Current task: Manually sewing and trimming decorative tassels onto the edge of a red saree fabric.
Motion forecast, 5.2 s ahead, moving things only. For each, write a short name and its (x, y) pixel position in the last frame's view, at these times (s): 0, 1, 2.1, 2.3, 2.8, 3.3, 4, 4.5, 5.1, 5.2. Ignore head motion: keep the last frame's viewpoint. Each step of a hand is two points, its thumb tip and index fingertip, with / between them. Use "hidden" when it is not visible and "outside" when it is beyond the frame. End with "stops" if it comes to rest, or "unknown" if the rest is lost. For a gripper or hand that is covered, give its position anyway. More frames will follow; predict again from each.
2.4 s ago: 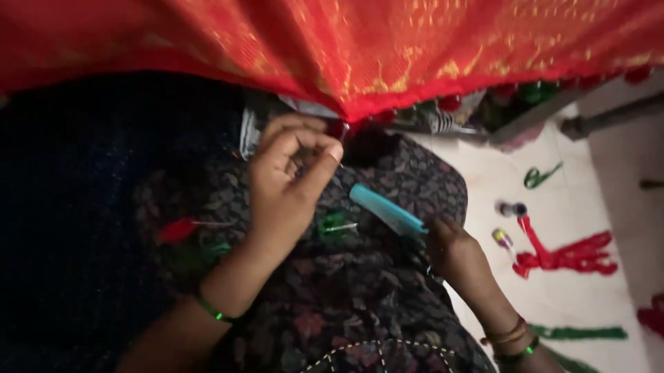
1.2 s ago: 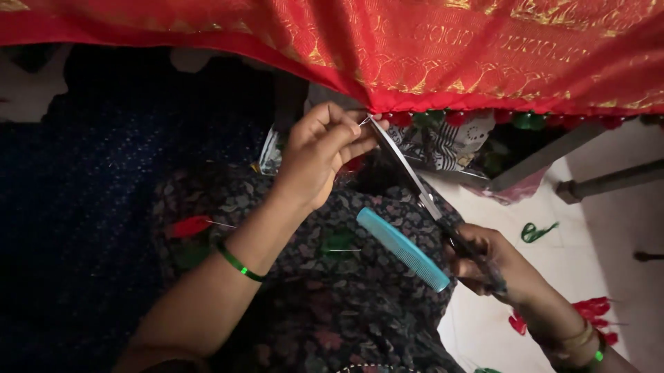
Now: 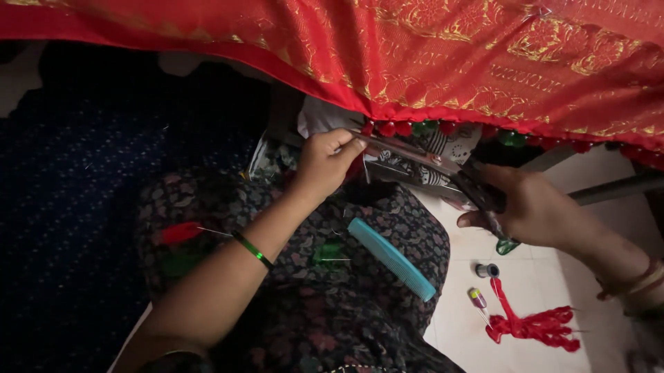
red saree with gold pattern: (368, 57) (373, 65) (369, 50) (380, 54) (380, 48) (367, 52) (366, 50) (364, 51) stops
large black-handled scissors: (446, 169) (420, 321) (410, 322) stops
red thread bundle with needle: (355, 166) (341, 172) (463, 216) (460, 206) (371, 178) (362, 181) (348, 181) (349, 179) stops
left hand: (362, 141)/(367, 144) (350, 150)/(359, 155) (370, 113)/(380, 112) (387, 133)/(396, 125) (365, 127)/(372, 120) (368, 147)/(372, 146) (367, 134)/(372, 148) (362, 132)/(373, 154) stops
right hand: (459, 224)/(468, 182) (433, 330)/(423, 319) (478, 194)/(483, 187) (468, 187)/(490, 176) (390, 165)/(389, 161) (384, 164)/(376, 158) (368, 156)/(369, 151) (367, 172)/(364, 176) (367, 170)/(366, 165) (369, 164)/(371, 155)

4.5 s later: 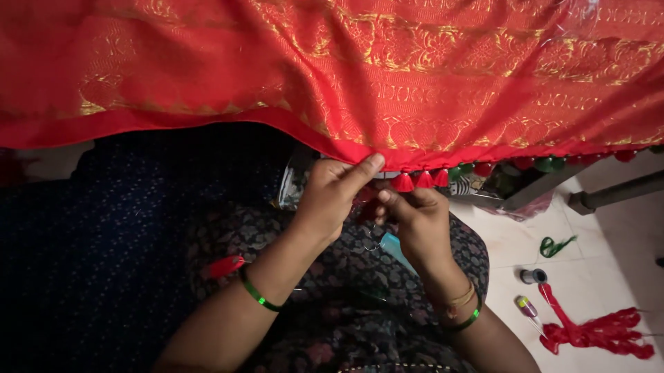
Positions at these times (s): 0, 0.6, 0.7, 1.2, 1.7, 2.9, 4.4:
red saree with gold pattern: (368, 81) (365, 85) (365, 83) (354, 80) (356, 76) (352, 83) (393, 134)
blue plastic comb: (398, 253) (398, 253) (398, 253) (398, 253) (398, 253) (398, 253) (411, 260)
red thread bundle with needle: (367, 201) (363, 199) (363, 199) (375, 199) (375, 183) (407, 138) (363, 188)
left hand: (373, 158)/(386, 178) (372, 161)/(388, 177) (372, 161)/(387, 176) (388, 171)/(395, 166) (374, 157)/(386, 156) (364, 158)/(373, 153) (375, 162)/(377, 146)
right hand: (385, 193)/(382, 196) (384, 192)/(382, 187) (385, 187)/(385, 178) (399, 173)/(402, 162) (410, 146)/(424, 147) (489, 92)/(501, 98) (411, 250)/(416, 233)

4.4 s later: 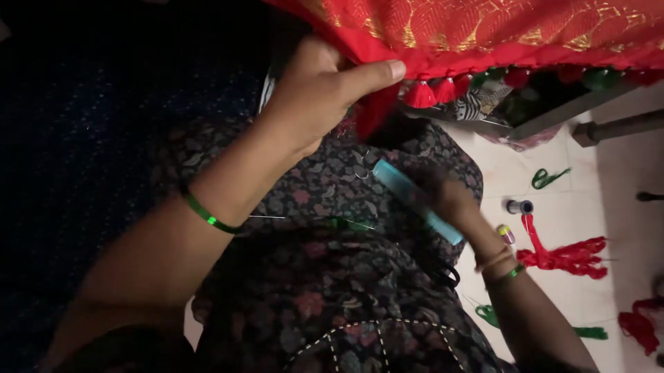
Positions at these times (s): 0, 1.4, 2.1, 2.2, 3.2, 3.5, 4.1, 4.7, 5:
red saree with gold pattern: (425, 31) outside outside outside outside outside outside outside outside
blue plastic comb: (415, 200) (460, 128) (425, 188) (411, 204) (380, 221) stops
red thread bundle with needle: (376, 109) (376, 97) (382, 107) (386, 108) (397, 129) (368, 129) (394, 128) (386, 128) (384, 125)
thin silver thread piece: hidden hidden hidden hidden hidden hidden (383, 135) (373, 155) (372, 153)
left hand: (398, 70)/(402, 46) (397, 61)/(400, 48) (393, 74)/(400, 78) (393, 83)/(401, 86) (392, 104)/(401, 107) (381, 104)/(390, 96) (392, 102)/(402, 103) (378, 96)/(386, 102) (375, 102)/(381, 106)
right hand: (413, 188)/(421, 169) (465, 125)/(442, 103) (430, 206)/(416, 184) (419, 213)/(408, 186) (402, 139)/(395, 144) outside (405, 160)/(399, 152) (510, 187)/(505, 177) (379, 175)/(370, 111)

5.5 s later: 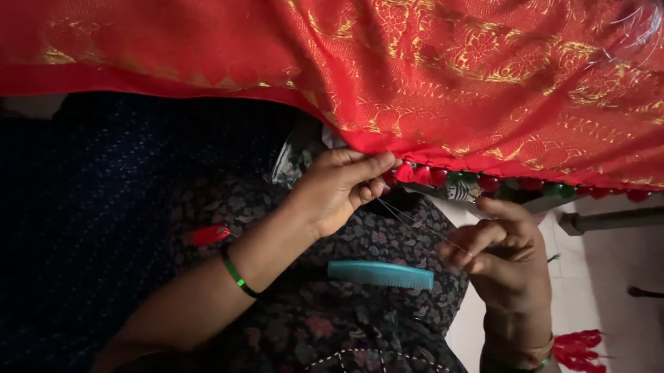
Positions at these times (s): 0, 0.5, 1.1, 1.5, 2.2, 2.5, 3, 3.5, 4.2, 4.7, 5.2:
red saree with gold pattern: (384, 73) (391, 71) (374, 45) (376, 46) (385, 65) (398, 45) (385, 62) (383, 38) (382, 53) (384, 57) (384, 59)
red thread bundle with needle: (389, 180) hidden hidden hidden hidden hidden hidden hidden (350, 171) (364, 174) hidden
thin silver thread piece: (399, 213) (394, 200) hidden hidden hidden hidden (393, 169) (385, 164) (375, 157) (372, 151) hidden
left hand: (383, 158)/(391, 164) (397, 179)/(401, 179) (385, 166)/(387, 160) (374, 169)/(375, 163) (381, 175)/(376, 171) (372, 163)/(377, 155) (374, 169)/(377, 168) (370, 162)/(365, 163) (373, 169)/(362, 163) (366, 157)/(358, 148) (380, 171)/(375, 164)
right hand: (471, 261)/(481, 203) (445, 216)/(438, 195) (379, 159)/(363, 143) (380, 141)/(378, 123) (417, 191)/(396, 176) (384, 149)/(356, 124) (417, 179)/(407, 166) (374, 139)/(356, 123) (386, 155)/(380, 160) (388, 156)/(386, 160) (386, 157)/(395, 156)

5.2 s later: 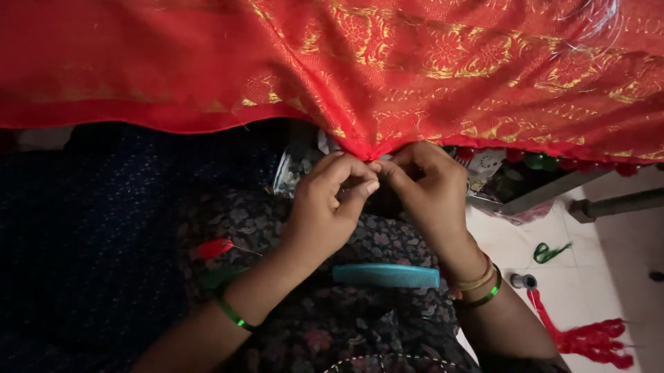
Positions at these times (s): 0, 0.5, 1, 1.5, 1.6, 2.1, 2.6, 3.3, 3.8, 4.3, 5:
red saree with gold pattern: (368, 70) (360, 72) (357, 73) (369, 76) (374, 79) (371, 74) (371, 71) (374, 73) (375, 68) (382, 70) (385, 68)
red thread bundle with needle: hidden hidden hidden (377, 197) (375, 194) (369, 182) (364, 186) (362, 194) (361, 199) (371, 206) (369, 190)
left hand: (375, 183)/(368, 177) (369, 181)/(362, 173) (357, 177)/(354, 177) (368, 185)/(366, 183) (365, 196)/(366, 190) (376, 203)/(372, 195) (372, 161)/(371, 157) (374, 168)/(379, 165) (297, 142)/(311, 133) (368, 171)/(374, 183) (365, 172)/(372, 165)
right hand: (380, 167)/(389, 166) (389, 179)/(379, 164) (369, 183)/(361, 162) (384, 188)/(384, 176) (393, 165)/(395, 159) (383, 186)/(381, 182) (379, 196)/(380, 185) (375, 182)/(364, 178) (395, 164)/(376, 175) (389, 176)/(366, 189) (378, 205)/(374, 208)

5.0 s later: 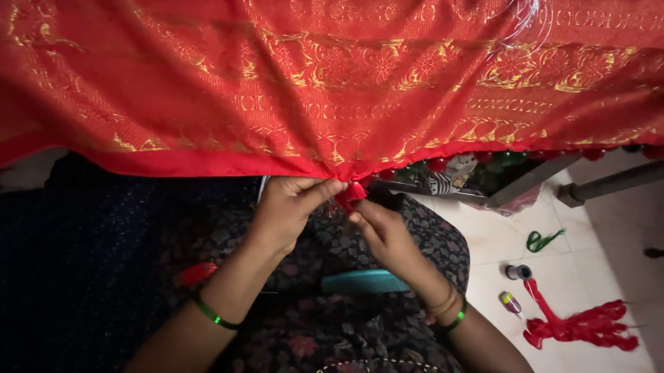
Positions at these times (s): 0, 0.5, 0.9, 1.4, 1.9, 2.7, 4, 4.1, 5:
red saree with gold pattern: (342, 85) (335, 84) (345, 83) (316, 93) (312, 98) (326, 89) (314, 78) stops
red thread bundle with needle: (343, 202) (332, 206) (337, 200) (343, 193) hidden hidden (328, 205) (322, 203) (328, 201)
thin silver thread piece: hidden (505, 87) (354, 208) (354, 218) (359, 210) (369, 196) (352, 185) (355, 186) (344, 182)
left hand: (335, 185)/(342, 178) (339, 184)/(343, 178) (350, 189)/(358, 190) (328, 178)/(340, 179) (337, 183)/(351, 188) (346, 183)/(349, 186) (331, 178)/(334, 174) (329, 178)/(331, 172) (330, 179)/(334, 177)
right hand: (353, 215)/(351, 219) (523, 85)/(530, 80) (372, 225)/(356, 218) (519, 267)/(510, 238) (346, 245)/(331, 209) (394, 209)/(382, 190) (352, 184)/(352, 174) (364, 187)/(359, 176) (354, 187)/(348, 175)

